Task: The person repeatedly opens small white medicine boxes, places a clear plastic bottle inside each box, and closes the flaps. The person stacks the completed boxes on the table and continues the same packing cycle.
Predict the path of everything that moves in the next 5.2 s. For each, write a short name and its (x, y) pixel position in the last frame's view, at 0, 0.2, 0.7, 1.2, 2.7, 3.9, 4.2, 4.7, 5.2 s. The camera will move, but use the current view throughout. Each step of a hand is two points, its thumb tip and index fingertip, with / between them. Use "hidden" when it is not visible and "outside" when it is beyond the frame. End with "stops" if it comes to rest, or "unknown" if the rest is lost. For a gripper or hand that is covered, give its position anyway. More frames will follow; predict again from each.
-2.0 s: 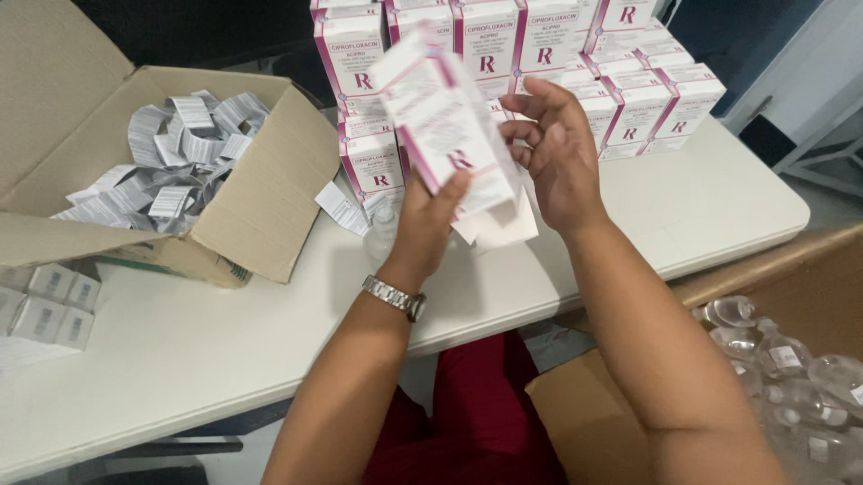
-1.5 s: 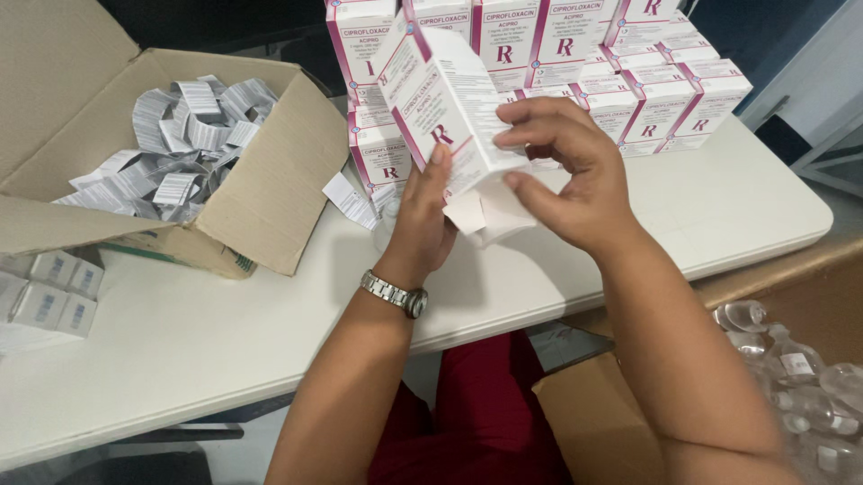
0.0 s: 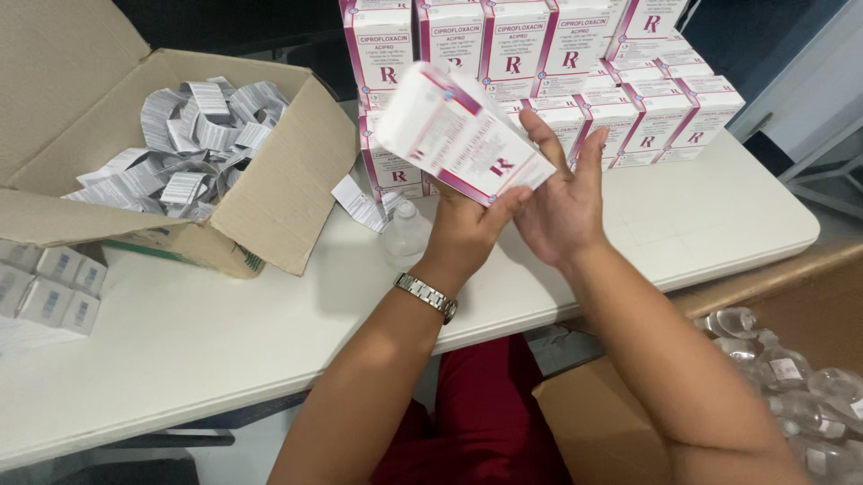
white and magenta medicine box: (483, 151) (495, 162) (547, 195) (500, 189) (479, 220) (460, 242) (455, 237) (457, 233) (463, 232)
clear plastic bottle: (405, 234) (405, 234) (405, 234) (405, 234) (406, 234) (457, 172) (458, 181) (458, 182) (499, 154)
folded paper leaflet: (360, 203) (360, 203) (360, 203) (360, 203) (360, 203) (360, 203) (360, 203) (314, 160) (467, 173)
left hand: (533, 189)/(524, 159) (536, 197)/(498, 153) (565, 234)/(515, 168) (526, 207)/(467, 140) (428, 254)/(397, 196) (482, 201)/(456, 125) (388, 166)/(362, 119) (349, 151)/(352, 158) (419, 213)/(432, 178)
right hand: (612, 128)/(519, 104) (574, 127)/(512, 114) (529, 121)/(500, 130) (529, 179)/(529, 167) (471, 218)/(479, 163) (446, 223)/(457, 141) (447, 222)/(459, 156) (444, 220)/(459, 144) (462, 190)/(499, 105)

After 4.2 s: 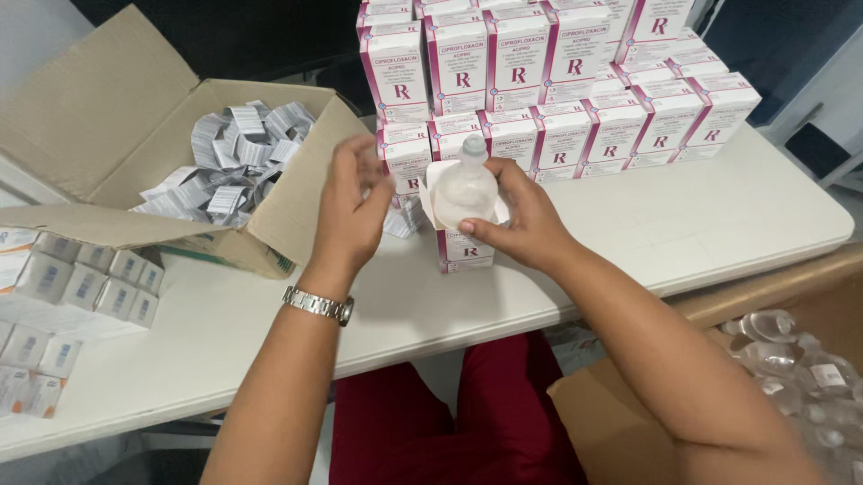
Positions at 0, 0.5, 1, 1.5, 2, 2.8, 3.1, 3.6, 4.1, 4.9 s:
clear plastic bottle: (467, 186) (466, 187) (503, 160) (476, 176) (470, 184) (464, 180) (467, 177) (465, 171) (450, 186) (459, 184)
folded paper leaflet: (399, 220) (330, 172) (461, 180) (461, 218) (451, 215) (456, 206) (469, 211) (466, 211) (454, 220) (458, 215)
left hand: (401, 175)/(378, 133) (366, 162)/(369, 168) (428, 216)/(439, 184) (452, 222)/(459, 132) (465, 235)/(466, 145) (480, 224)/(468, 151) (473, 235)/(420, 116) (486, 258)/(420, 159) (487, 260)/(423, 169) (484, 256)/(439, 194)
right hand: (457, 224)/(469, 162) (454, 222)/(467, 152) (468, 194)/(501, 114) (451, 216)/(493, 121) (456, 220)/(474, 132) (461, 224)/(486, 139) (462, 215)/(483, 139) (466, 215)/(487, 144) (452, 230)/(466, 167) (457, 223)/(474, 161)

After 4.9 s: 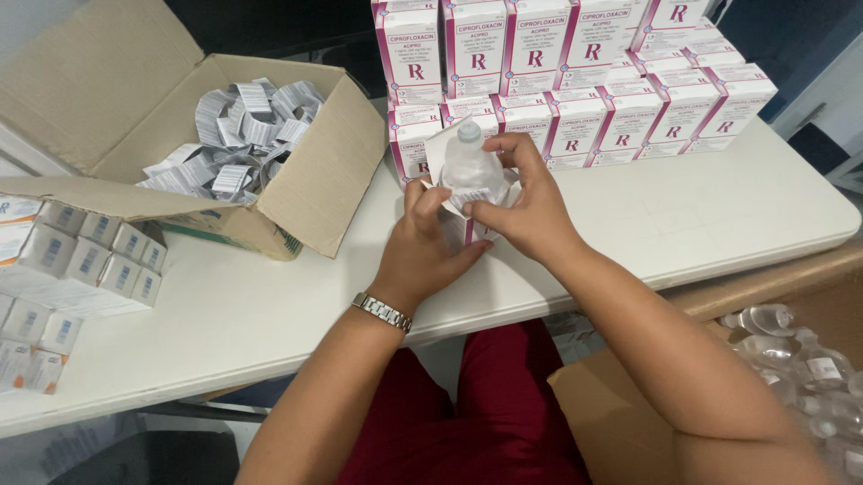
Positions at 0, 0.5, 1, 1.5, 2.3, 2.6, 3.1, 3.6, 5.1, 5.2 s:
white and magenta medicine box: (465, 222) (465, 222) (464, 217) (463, 207) (468, 209) (469, 214) (467, 215) (470, 214) (650, 22) (652, 24)
clear plastic bottle: (472, 167) (477, 171) (471, 184) (464, 182) (464, 182) hidden hidden hidden hidden hidden
folded paper leaflet: (469, 199) (471, 203) (459, 194) (452, 177) hidden hidden hidden hidden hidden hidden
left hand: (493, 242)/(451, 177) (487, 237)/(458, 180) (487, 236)/(452, 179) (477, 220)/(432, 155) (466, 225)/(464, 177) (482, 237)/(468, 180) (485, 236)/(442, 154) (481, 237)/(474, 182) (472, 262)/(469, 220) (470, 262)/(467, 223)
right hand: (467, 208)/(486, 146) (479, 205)/(488, 147) (475, 198)/(476, 156) (473, 213)/(471, 185) (527, 130)/(527, 111) (473, 184)/(488, 112) (477, 196)/(472, 188) (481, 192)/(481, 188) (644, 19)/outside (645, 32)/outside

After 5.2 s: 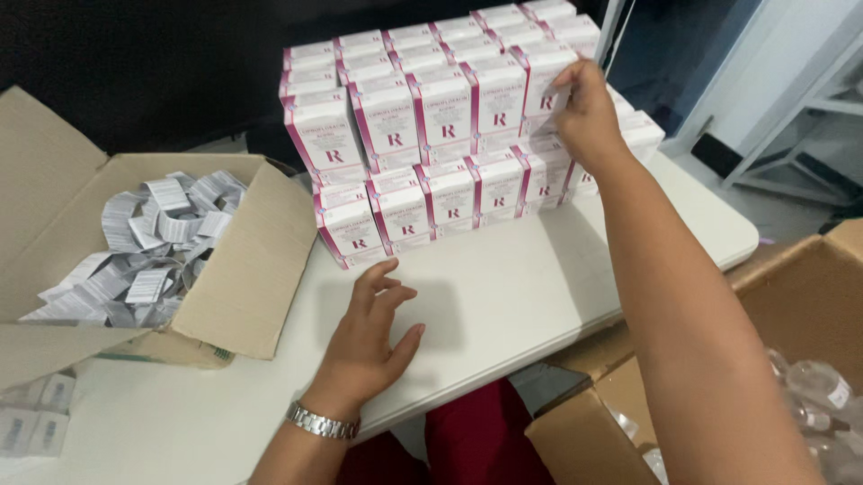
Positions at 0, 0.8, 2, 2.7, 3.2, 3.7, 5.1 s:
white and magenta medicine box: (547, 84) hidden hidden (535, 107) stops
clear plastic bottle: hidden hidden (392, 305) (376, 284) (374, 284) (376, 290) (371, 293)
folded paper leaflet: hidden hidden hidden hidden (165, 161) (253, 181) (375, 319)
left hand: (419, 330)/(409, 292) (755, 456)/(784, 437) (373, 305)/(366, 291) (208, 218)/(208, 206) (145, 176)/(152, 159) (256, 167)/(227, 150) (403, 337)/(364, 256)
right hand: (540, 99)/(536, 38) (643, 453)/(609, 407) (401, 338)/(375, 283) (396, 320)/(376, 248) (389, 320)/(362, 261) (384, 330)/(351, 269) (370, 331)/(366, 262)

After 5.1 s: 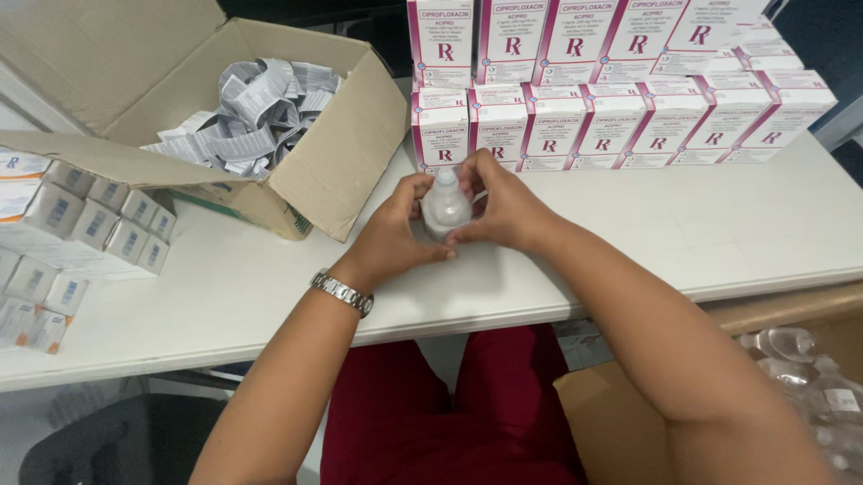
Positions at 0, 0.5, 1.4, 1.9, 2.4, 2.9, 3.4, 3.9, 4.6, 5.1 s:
white and magenta medicine box: hidden hidden outside outside outside outside (418, 240) (349, 187) (406, 186) (378, 176)
left hand: (469, 256)/(450, 163) (469, 265)/(455, 167) (391, 321)/(376, 289) outside outside outside/(179, 472) (404, 296)/(343, 148) (337, 169)/(327, 113) (419, 285)/(352, 129) (392, 250)/(346, 123)

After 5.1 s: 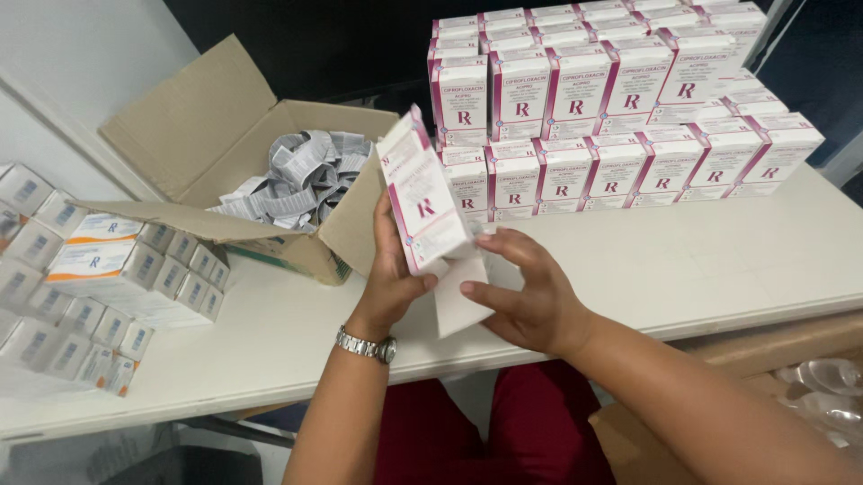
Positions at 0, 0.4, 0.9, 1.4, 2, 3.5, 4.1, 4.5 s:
clear plastic bottle: hidden hidden hidden hidden hidden (478, 249) (509, 243) (483, 321)
folded paper leaflet: hidden hidden hidden hidden hidden (478, 272) (489, 258) (436, 336)
white and magenta medicine box: (429, 209) (447, 215) (451, 227) (454, 221) (459, 238) (421, 215) (415, 218) (441, 236)
left hand: (443, 276)/(397, 165) (451, 282)/(417, 172) (427, 289)/(419, 178) (417, 292)/(413, 179) (455, 320)/(420, 187) (454, 252)/(404, 188) (449, 240)/(426, 206) (463, 247)/(438, 227)
right hand: (471, 311)/(470, 286) (484, 282)/(481, 270) (486, 282)/(481, 277) (492, 277)/(485, 266) (472, 302)/(472, 273) (472, 289)/(493, 206) (502, 276)/(517, 220) (468, 374)/(462, 283)

